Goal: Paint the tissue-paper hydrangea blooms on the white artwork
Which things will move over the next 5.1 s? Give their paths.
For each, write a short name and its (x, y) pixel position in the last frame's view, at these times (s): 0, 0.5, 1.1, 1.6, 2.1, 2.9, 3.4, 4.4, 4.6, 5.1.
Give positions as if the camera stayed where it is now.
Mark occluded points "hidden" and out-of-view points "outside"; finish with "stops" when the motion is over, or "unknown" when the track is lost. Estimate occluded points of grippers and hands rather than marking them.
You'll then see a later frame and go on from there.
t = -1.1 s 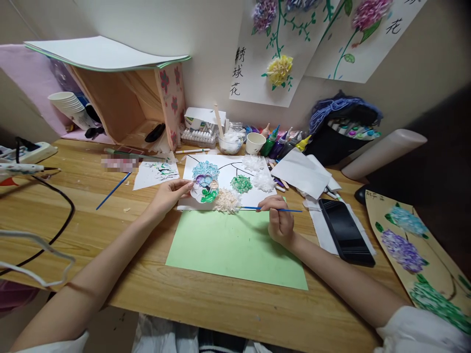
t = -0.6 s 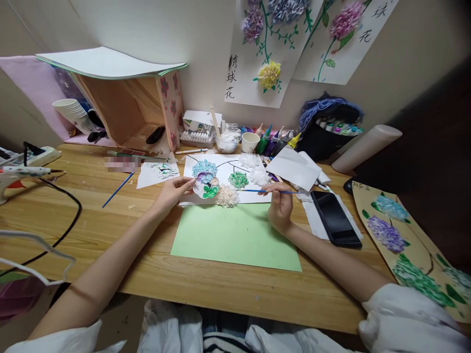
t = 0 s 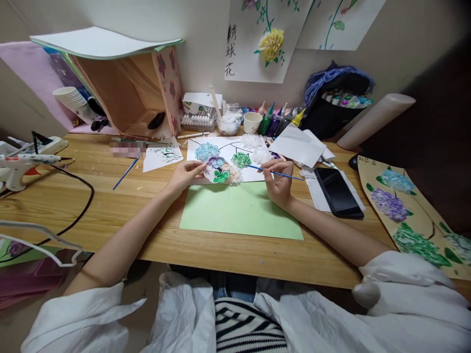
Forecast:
thin blue paintbrush: (272, 172) (273, 169) (273, 164) (257, 167) (277, 175) (273, 175) (279, 173) (279, 172) (277, 173) (275, 174)

